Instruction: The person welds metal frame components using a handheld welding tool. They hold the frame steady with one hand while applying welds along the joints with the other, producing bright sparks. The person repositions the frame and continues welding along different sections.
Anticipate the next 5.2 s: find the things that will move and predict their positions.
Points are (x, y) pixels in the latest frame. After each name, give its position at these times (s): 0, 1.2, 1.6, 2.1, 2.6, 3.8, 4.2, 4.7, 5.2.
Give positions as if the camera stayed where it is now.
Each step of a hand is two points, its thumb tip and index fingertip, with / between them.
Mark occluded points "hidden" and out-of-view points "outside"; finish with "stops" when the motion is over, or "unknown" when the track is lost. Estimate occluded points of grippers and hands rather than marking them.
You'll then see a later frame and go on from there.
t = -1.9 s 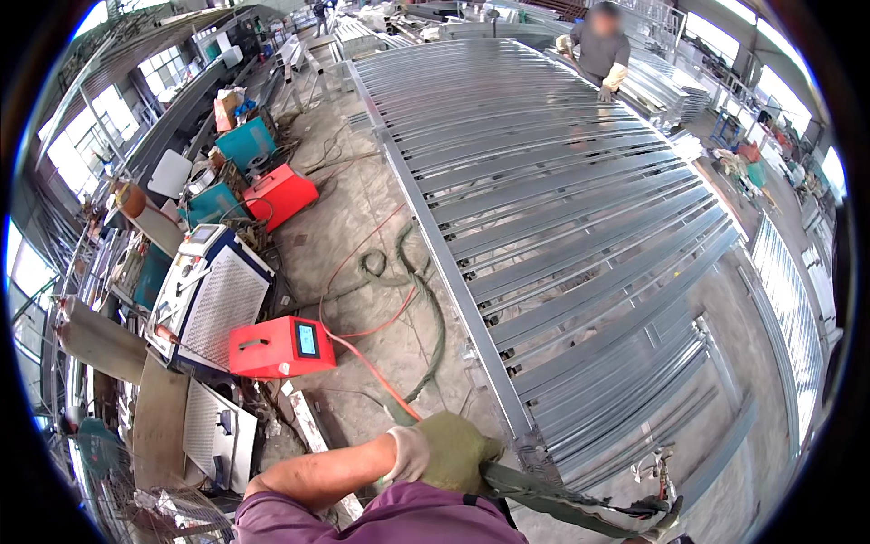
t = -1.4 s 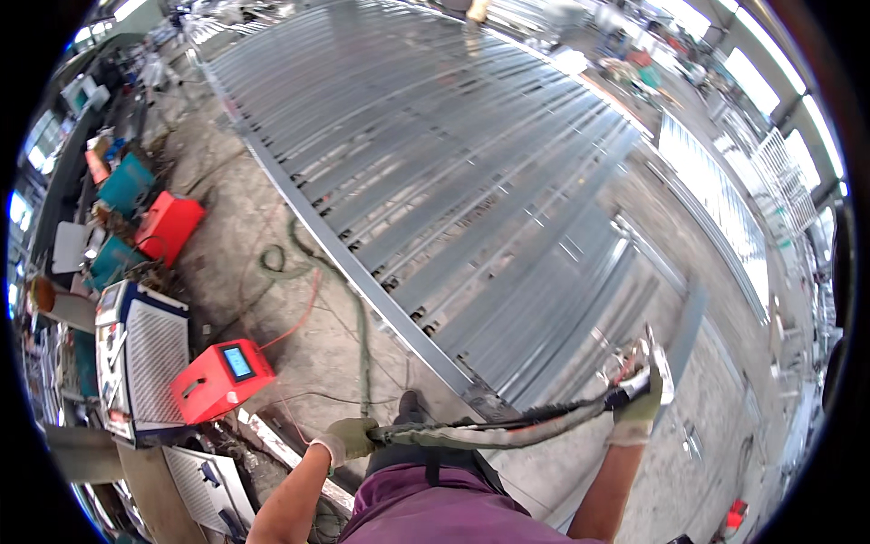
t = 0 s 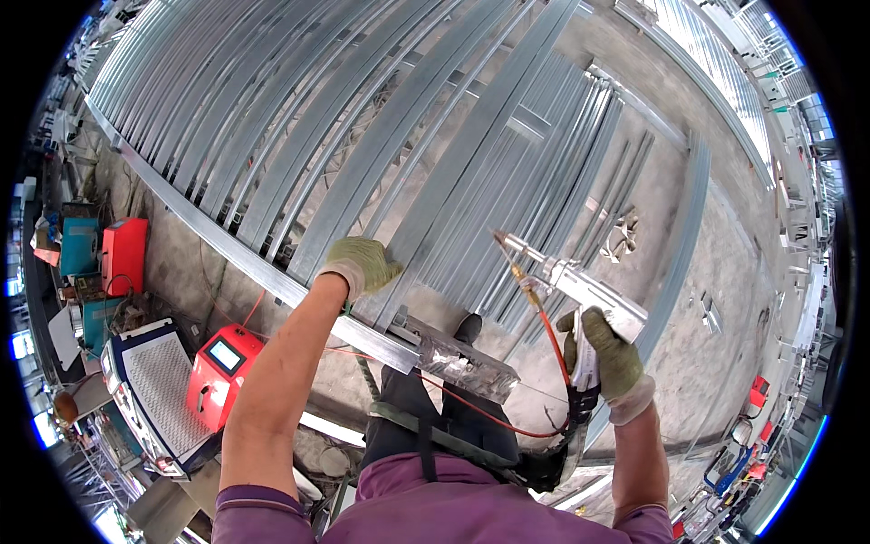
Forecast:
silver handheld laser welding gun: (585, 290) (588, 312) (567, 316) (526, 336) (487, 350) (420, 324) stops
green-sleeved welding hose: (449, 441) (461, 447) (455, 439) (464, 413) (473, 407) (465, 394) stops
left hand: (401, 269)/(372, 264) (397, 303)/(369, 258) (362, 233)/(346, 201) (457, 235)/(459, 193) (450, 237)/(455, 193) (455, 240)/(459, 209) stops
right hand: (587, 312)/(566, 330) (580, 334)/(569, 335) (559, 339)/(549, 339) (521, 356)/(511, 357) (483, 369)/(468, 363) (415, 345)/(413, 341) (416, 342)/(413, 331) (415, 351)/(416, 329) (419, 354)/(416, 327)

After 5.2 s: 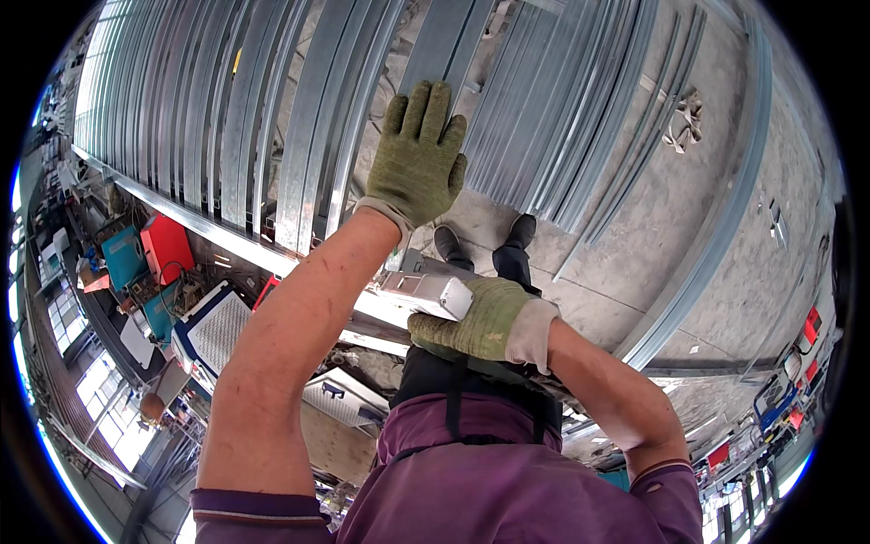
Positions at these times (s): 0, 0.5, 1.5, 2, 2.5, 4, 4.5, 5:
silver handheld laser welding gun: (427, 292) (433, 294) (443, 296) (447, 299) (452, 300) (468, 307) (474, 311) (481, 314)
right hand: (414, 334)/(420, 286) (418, 331)/(431, 294) (435, 333)/(441, 300) (438, 334)/(438, 297) (444, 336)/(447, 298) (456, 343)/(459, 305) (460, 345)/(465, 304) (463, 349)/(466, 308)

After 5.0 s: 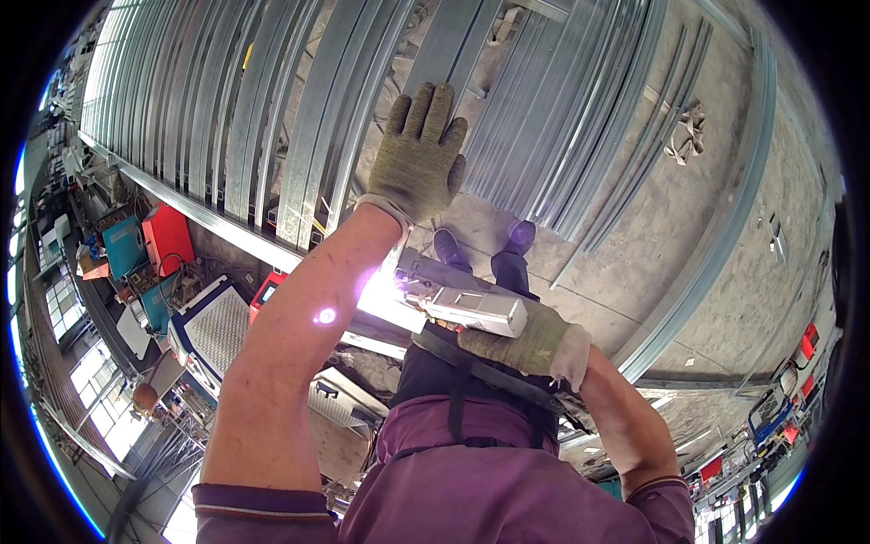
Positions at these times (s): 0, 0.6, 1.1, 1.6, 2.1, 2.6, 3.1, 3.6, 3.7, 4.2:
silver handheld laser welding gun: (476, 311) (478, 326) (479, 330) (484, 329) (458, 306) (472, 302) (470, 308) (459, 309) (452, 307) (418, 286)
green-sleeved welding hose: (483, 371) (480, 370) (460, 360) (428, 379) (411, 366) (409, 362) (424, 364) (421, 364) (418, 362) (403, 353)
right hand: (457, 345)/(462, 306) (471, 351)/(461, 314) (471, 359)/(472, 325) (461, 361)/(465, 323) (436, 341)/(447, 312) (443, 335)/(452, 309) (444, 343)/(456, 310) (437, 345)/(449, 311) (430, 343)/(443, 307) (398, 327)/(415, 297)

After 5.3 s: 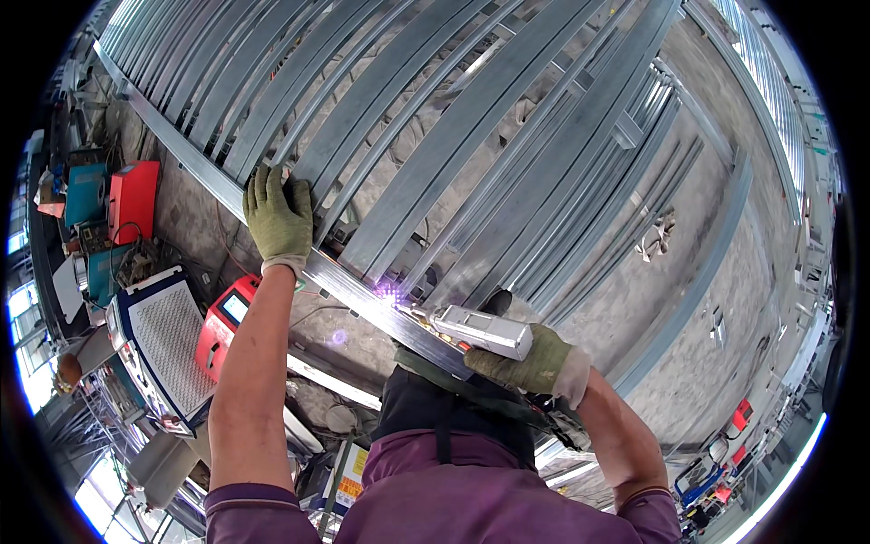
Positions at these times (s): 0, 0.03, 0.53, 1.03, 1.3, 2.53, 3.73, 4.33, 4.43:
silver handheld laser welding gun: (481, 330) (481, 330) (482, 331) (487, 334) (489, 337) (488, 326) (451, 303) (430, 284) (428, 286)
green-sleeved welding hose: (464, 388) (463, 388) (465, 388) (466, 388) (465, 389) (453, 393) (444, 380) (436, 373) (436, 372)
right hand: (469, 364)/(467, 336) (469, 365)/(468, 336) (472, 366)/(471, 338) (474, 371)/(471, 342) (476, 372)/(475, 345) (469, 361)/(470, 332) (437, 339)/(434, 309) (418, 317)/(412, 293) (418, 319)/(411, 297)

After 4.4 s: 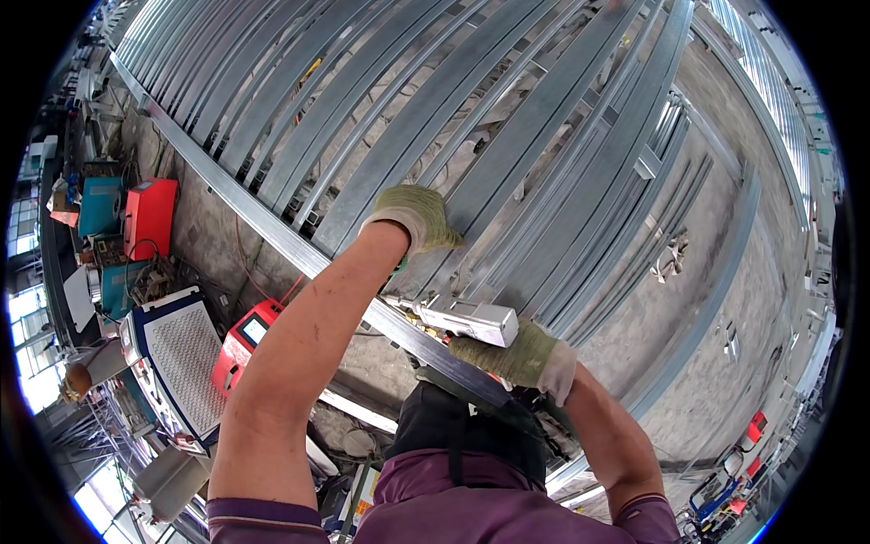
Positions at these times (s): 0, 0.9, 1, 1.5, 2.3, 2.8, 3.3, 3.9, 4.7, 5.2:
silver handheld laser welding gun: (468, 318) (465, 322) (466, 322) (470, 324) (473, 328) (477, 330) (481, 332) (484, 335) (489, 339) (493, 342)
right hand: (460, 351)/(450, 329) (455, 355)/(452, 332) (456, 355)/(453, 332) (459, 358)/(452, 334) (483, 346)/(460, 331) (469, 368)/(460, 340) (471, 369)/(464, 342) (481, 362)/(469, 337) (477, 373)/(474, 345) (480, 374)/(476, 344)

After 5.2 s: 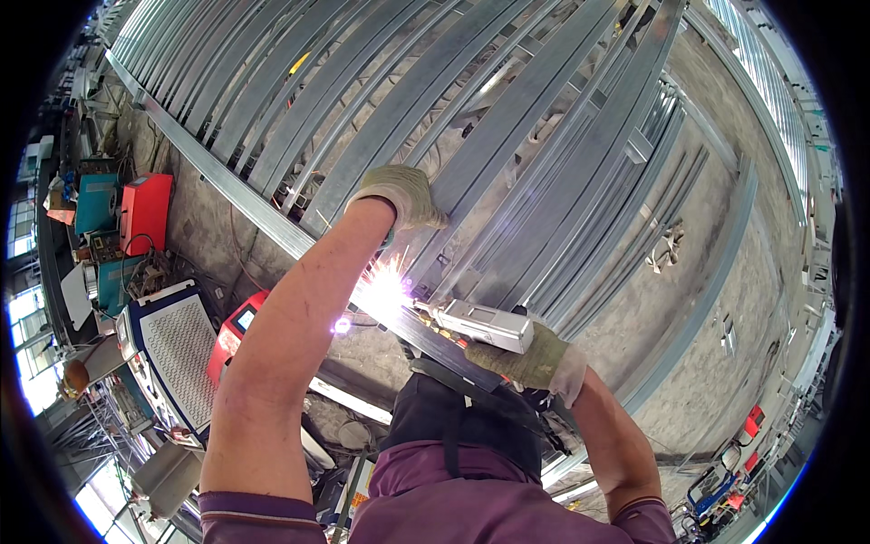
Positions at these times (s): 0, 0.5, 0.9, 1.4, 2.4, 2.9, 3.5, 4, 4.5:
silver handheld laser welding gun: (483, 325) (486, 327) (488, 329) (494, 336) (504, 341) (493, 332) (496, 341) (498, 357) (492, 339)
left hand: (441, 225)/(413, 199) (440, 227)/(414, 197) (444, 228)/(410, 200) (441, 227)/(411, 204) (402, 185)/(377, 184) (411, 186)/(391, 187) (453, 245)/(387, 174) (450, 247)/(393, 176) (343, 166)/(316, 151)
right hand: (469, 357)/(466, 327) (473, 359)/(471, 334) (477, 363)/(471, 332) (479, 367)/(475, 337) (485, 374)/(485, 348) (475, 364)/(476, 343) (481, 373)/(478, 350) (483, 394)/(487, 360) (476, 369)/(472, 344)

